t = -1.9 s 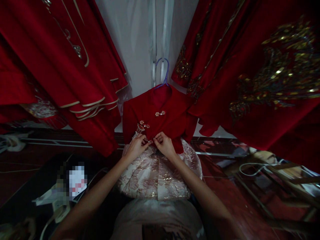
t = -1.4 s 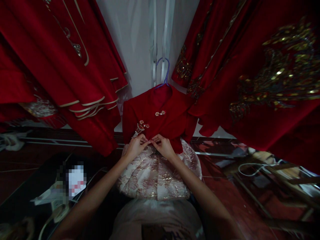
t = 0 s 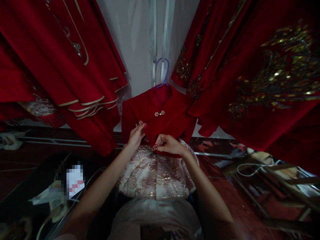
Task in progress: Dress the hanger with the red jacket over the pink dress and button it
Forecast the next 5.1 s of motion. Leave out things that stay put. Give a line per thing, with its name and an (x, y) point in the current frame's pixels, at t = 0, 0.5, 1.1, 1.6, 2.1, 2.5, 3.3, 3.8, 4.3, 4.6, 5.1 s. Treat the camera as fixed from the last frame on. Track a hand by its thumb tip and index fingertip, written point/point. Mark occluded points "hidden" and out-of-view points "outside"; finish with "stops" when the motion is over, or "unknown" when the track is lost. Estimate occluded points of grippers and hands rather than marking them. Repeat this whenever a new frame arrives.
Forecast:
red jacket with flower buttons: (159, 120) (161, 120) (161, 120) (160, 120) (160, 121) (161, 120) (161, 120) (161, 118) (157, 105) (159, 104) (159, 103)
left hand: (145, 124)/(147, 124) (158, 121)/(160, 121) (159, 111)/(160, 112) (160, 113)/(161, 112) unknown
right hand: (156, 149)/(157, 146) (155, 152)/(156, 148) (158, 154)/(160, 149) (157, 154)/(159, 149) (156, 154)/(159, 149) (156, 154)/(159, 149) (154, 152)/(158, 148) (148, 116)/(154, 107) (158, 119)/(175, 109) (174, 113)/(186, 104) (181, 104)/(189, 96)

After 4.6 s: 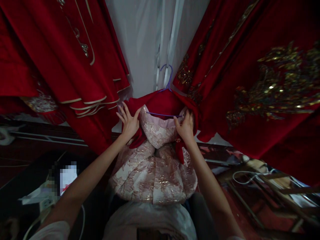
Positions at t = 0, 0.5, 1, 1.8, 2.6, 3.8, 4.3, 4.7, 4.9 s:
red jacket with flower buttons: (161, 107) (160, 105) (162, 109) (164, 114) (161, 116) (139, 135) stops
left hand: (140, 121)/(140, 108) (134, 111)/(131, 97) (130, 108)/(133, 101) (129, 109)/(131, 105) (136, 104)/(139, 104) (141, 121)/(142, 120) (142, 125)/(142, 121) (134, 106)/(135, 102) (134, 103)/(135, 103)
right hand: (175, 117)/(187, 109) (182, 108)/(190, 102) (186, 104)/(190, 106) (184, 117)/(192, 104) (198, 100)/(197, 105) (180, 135)/(179, 127) (181, 135)/(181, 134) (203, 112)/(201, 111) (203, 109)/(202, 108)

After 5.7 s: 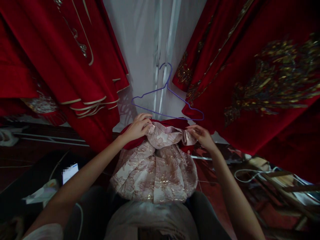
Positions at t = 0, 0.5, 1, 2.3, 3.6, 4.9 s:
left hand: (151, 125)/(152, 125) (161, 126)/(162, 128) (161, 127)/(162, 128) (159, 126)/(160, 127) (154, 125)/(156, 127) (165, 127)/(166, 129)
right hand: (190, 130)/(187, 128) (213, 126)/(212, 124) (213, 119)/(211, 117) (218, 120)/(214, 119) (220, 122)/(216, 121) (216, 119)/(211, 120)

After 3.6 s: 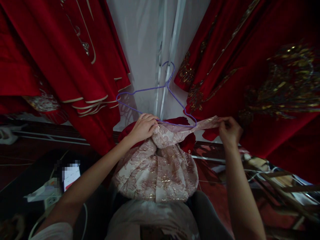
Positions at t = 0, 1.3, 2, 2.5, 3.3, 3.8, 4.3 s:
red jacket with flower buttons: (130, 131) (130, 131) (130, 131) (130, 131) (130, 131) (130, 131) (137, 134)
left hand: (157, 125)/(159, 126) (168, 127)/(168, 128) (174, 128)/(173, 130) (152, 109)/(152, 110) (130, 100)/(131, 102) (128, 104)/(131, 106) (136, 125)/(133, 126)
right hand: (223, 123)/(218, 121) (219, 119)/(214, 120) (199, 104)/(196, 104) (196, 102)/(195, 105) (196, 101)/(194, 106) stops

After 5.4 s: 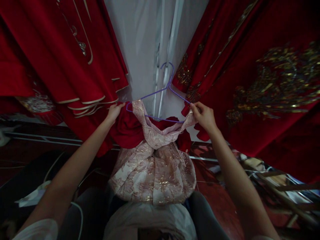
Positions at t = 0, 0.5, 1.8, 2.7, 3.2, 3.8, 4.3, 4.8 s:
red jacket with flower buttons: (131, 128) (150, 116) (154, 116) (161, 112) (161, 113) (163, 115) (159, 110) (161, 110)
left hand: (126, 103)/(126, 105) (148, 109)/(148, 107) (146, 106)/(142, 101) (147, 107)/(145, 107) (147, 110)/(145, 109) (153, 113)/(150, 112) (140, 107)/(140, 107) (147, 114)/(144, 111)

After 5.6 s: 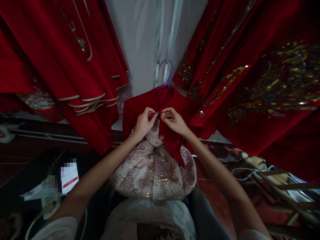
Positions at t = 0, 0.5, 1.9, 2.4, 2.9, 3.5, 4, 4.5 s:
left hand: (157, 115)/(155, 113) (147, 114)/(151, 111) (159, 117)/(158, 115) (158, 118)/(159, 116) stops

